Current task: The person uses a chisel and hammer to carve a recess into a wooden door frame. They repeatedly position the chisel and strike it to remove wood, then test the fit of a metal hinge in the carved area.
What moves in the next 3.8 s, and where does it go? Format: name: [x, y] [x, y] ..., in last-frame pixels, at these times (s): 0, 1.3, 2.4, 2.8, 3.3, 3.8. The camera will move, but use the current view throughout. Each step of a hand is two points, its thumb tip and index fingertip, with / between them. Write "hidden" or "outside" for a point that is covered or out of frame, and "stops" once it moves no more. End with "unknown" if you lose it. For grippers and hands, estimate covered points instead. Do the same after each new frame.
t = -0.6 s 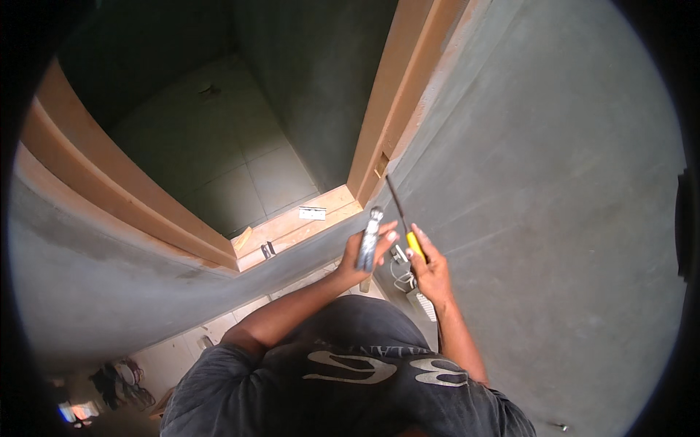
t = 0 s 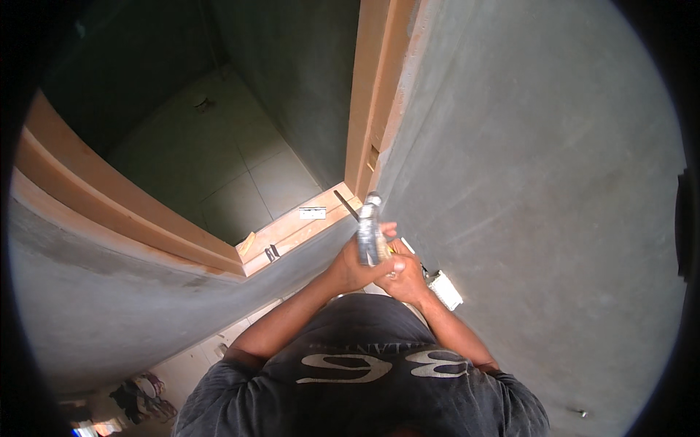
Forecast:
yellow-handled chisel: [357, 216] [345, 196] [329, 185] [324, 198] stops
claw hammer with wooden handle: [369, 234] [408, 283] [377, 269] [367, 270] [301, 260] [289, 249]
left hand: [392, 256]/[390, 234] [352, 190]/[358, 185] [347, 180]/[348, 170] [351, 180]/[352, 173] [354, 178]/[358, 171] [357, 178]/[358, 183]
right hand: [373, 274]/[376, 256] [391, 308]/[395, 300] [385, 296]/[384, 283] [377, 288]/[375, 272] [315, 279]/[316, 270] [294, 266]/[298, 260]

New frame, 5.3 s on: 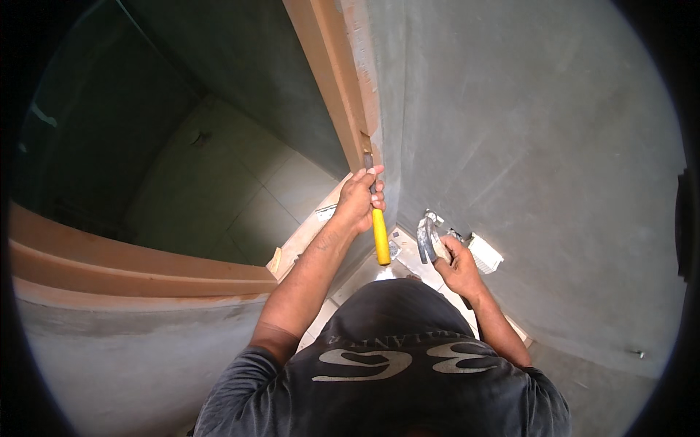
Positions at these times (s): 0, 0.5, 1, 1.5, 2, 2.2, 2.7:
yellow-handled chisel: [376, 208] [387, 203] [391, 197] [393, 196] stops
claw hammer with wooden handle: [430, 240] [441, 254] [437, 253] [431, 250] [433, 249] [440, 255] [434, 247]
right hand: [435, 259]/[433, 247] [428, 256]/[434, 248] [424, 245]/[431, 250] [420, 248]/[429, 253] [427, 247]/[427, 247] [427, 248]/[428, 245] [431, 255]/[428, 247]

